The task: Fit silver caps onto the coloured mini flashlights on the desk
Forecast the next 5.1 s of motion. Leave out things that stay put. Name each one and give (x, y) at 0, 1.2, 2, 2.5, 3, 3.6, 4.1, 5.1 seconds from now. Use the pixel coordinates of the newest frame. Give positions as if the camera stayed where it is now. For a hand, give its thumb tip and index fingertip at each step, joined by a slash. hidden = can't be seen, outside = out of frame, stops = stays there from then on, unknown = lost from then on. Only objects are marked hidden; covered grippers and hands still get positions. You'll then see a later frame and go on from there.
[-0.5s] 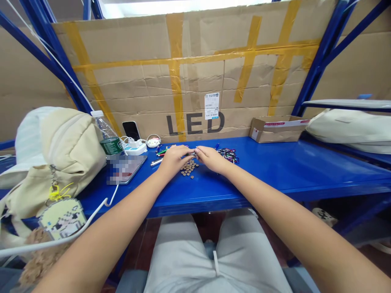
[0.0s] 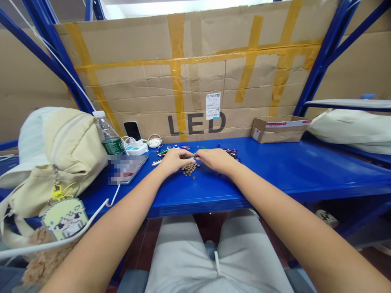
green mini flashlight: (191, 156) (188, 156) (196, 152) (202, 159) stops
silver mini flashlight: (157, 162) (157, 162) (160, 163) (161, 163) (184, 157) (186, 157) (191, 155) (188, 152)
left hand: (196, 161)/(196, 157) (197, 157)/(195, 155) (183, 148)/(184, 148) (165, 164)/(162, 162) (186, 155)/(185, 152) (189, 157)/(189, 153) (195, 160)/(196, 155) (190, 154)/(192, 149)
right hand: (198, 159)/(199, 160) (198, 157)/(200, 159) (207, 148)/(209, 153) (215, 153)/(219, 159) (198, 168)/(199, 167) (197, 167)/(199, 169) (197, 153)/(197, 152) (200, 154)/(200, 153)

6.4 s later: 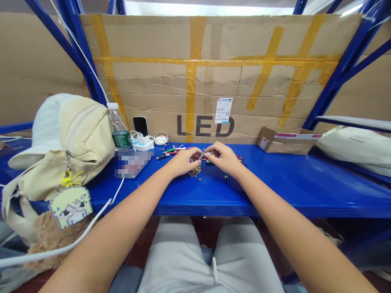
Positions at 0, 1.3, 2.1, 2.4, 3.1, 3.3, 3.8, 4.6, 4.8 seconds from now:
silver mini flashlight: (202, 155) (197, 151) (203, 155) (200, 155) (202, 160) (202, 161) (205, 163) (203, 155) (203, 155)
silver flashlight cap: hidden hidden hidden (224, 171) (209, 160) (211, 160) (211, 162) (208, 154) (207, 155)
left hand: (200, 162)/(204, 156) (196, 155)/(198, 145) (202, 161)/(205, 149) (199, 159)/(201, 149) (202, 164)/(206, 162) (201, 163)/(207, 161) (203, 164)/(207, 162) (205, 157)/(207, 154) (203, 157)/(206, 154)
right hand: (206, 154)/(206, 154) (199, 180)/(202, 177) (206, 155)/(206, 149) (222, 171)/(227, 172) (209, 160)/(208, 158) (209, 164)/(207, 158) (211, 162)/(207, 158) (208, 156)/(209, 155) (208, 153)/(210, 156)

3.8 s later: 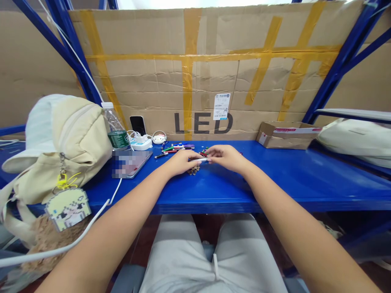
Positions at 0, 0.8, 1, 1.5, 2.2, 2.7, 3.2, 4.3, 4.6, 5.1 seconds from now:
silver mini flashlight: (202, 160) (200, 153) (200, 153) (203, 154) (204, 151) (206, 151) (210, 162) stops
black mini flashlight: (161, 155) (161, 155) (161, 155) (161, 155) (161, 155) (161, 155) (166, 154) (197, 152) (197, 151) (193, 146)
silver flashlight cap: (209, 160) (205, 152) (205, 153) (206, 153) hidden hidden hidden hidden hidden hidden
left hand: (201, 162)/(205, 160) (202, 155)/(204, 152) (201, 155)/(203, 152) (204, 156)/(204, 154) (204, 155)/(205, 154) (201, 150)/(204, 148) (166, 156)/(167, 155) (200, 159)/(204, 147) (199, 158)/(203, 144) (195, 150)/(199, 140)
right hand: (209, 160)/(205, 156) (205, 153)/(207, 152) (205, 151)/(208, 154) (207, 153)/(210, 156) (207, 146)/(210, 158) (208, 145)/(214, 157) (221, 154)/(225, 161) (202, 152)/(201, 151) (203, 152)/(203, 151) (202, 161)/(201, 160)

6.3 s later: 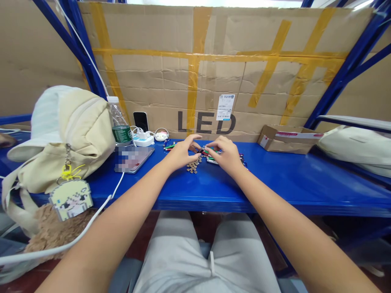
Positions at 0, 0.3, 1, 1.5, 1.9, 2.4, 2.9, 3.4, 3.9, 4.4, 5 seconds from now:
black mini flashlight: (200, 151) (199, 150) (193, 144) (194, 146) (198, 151) (195, 151) (196, 150) (198, 153) (198, 154) (199, 155) (204, 159)
silver flashlight cap: hidden hidden hidden hidden hidden (227, 160) (226, 163) (226, 167) (215, 168) (218, 169) (210, 159)
left hand: (199, 155)/(202, 138) (200, 155)/(202, 138) (195, 149)/(197, 135) (197, 152)/(198, 137) (201, 158)/(204, 144) (197, 154)/(200, 149) (198, 155)/(199, 145) (200, 158)/(202, 150) (200, 159)/(203, 151) (201, 160)/(203, 153) (203, 163)/(208, 158)
right hand: (206, 148)/(206, 148) (205, 151)/(202, 150) (196, 173)/(195, 171) (200, 158)/(199, 160) (204, 153)/(202, 153) (227, 160)/(230, 161) (227, 164)/(228, 165) (228, 168)/(227, 168) (216, 168)/(215, 166) (219, 170)/(218, 170) (208, 164)/(213, 158)

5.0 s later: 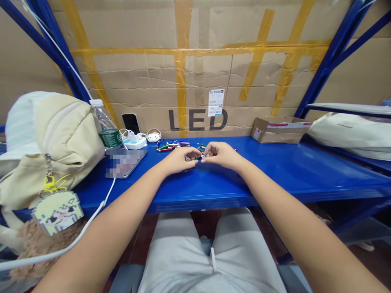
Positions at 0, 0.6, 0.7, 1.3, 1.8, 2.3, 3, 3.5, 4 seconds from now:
black mini flashlight: (195, 158) (196, 160) (195, 159) (193, 154) (193, 151) (194, 153) (193, 151) (204, 149) (208, 156)
silver flashlight cap: (203, 157) (201, 160) (201, 158) (200, 155) (198, 151) (199, 152) (198, 151) hidden hidden
left hand: (197, 162)/(202, 156) (202, 160)/(202, 162) (201, 157)/(201, 159) (199, 157)/(199, 156) (199, 153)/(197, 150) (199, 155)/(200, 153) (199, 153)/(199, 152) (191, 151)/(191, 148) (169, 151)/(171, 149)
right hand: (202, 162)/(206, 156) (198, 164)/(202, 160) (199, 163)/(199, 157) (198, 155)/(202, 158) (202, 151)/(201, 153) (200, 151)/(204, 161) (200, 148)/(202, 158) (210, 147)/(216, 156) (216, 152)/(218, 156)

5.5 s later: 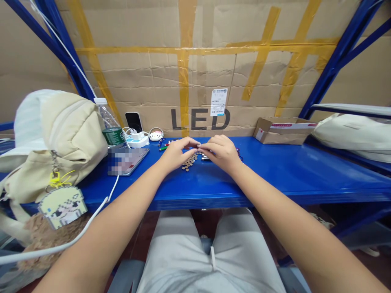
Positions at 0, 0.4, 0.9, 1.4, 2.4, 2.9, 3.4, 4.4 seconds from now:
red mini flashlight: (195, 147) (195, 147) (190, 156) (187, 144) (193, 147) (187, 146) (188, 145) (193, 148)
left hand: (197, 150)/(200, 145) (196, 149)/(199, 143) (186, 153)/(191, 156) (189, 146)/(191, 143) (197, 152)/(195, 148) (193, 148)/(189, 144) (193, 148)/(190, 144) (196, 150)/(194, 147)
right hand: (200, 149)/(199, 148) (203, 148)/(201, 147) (204, 152)/(202, 152) (195, 163)/(196, 162) (200, 147)/(198, 147) (201, 152)/(198, 152) (194, 164)/(193, 163) (198, 164)/(199, 164)

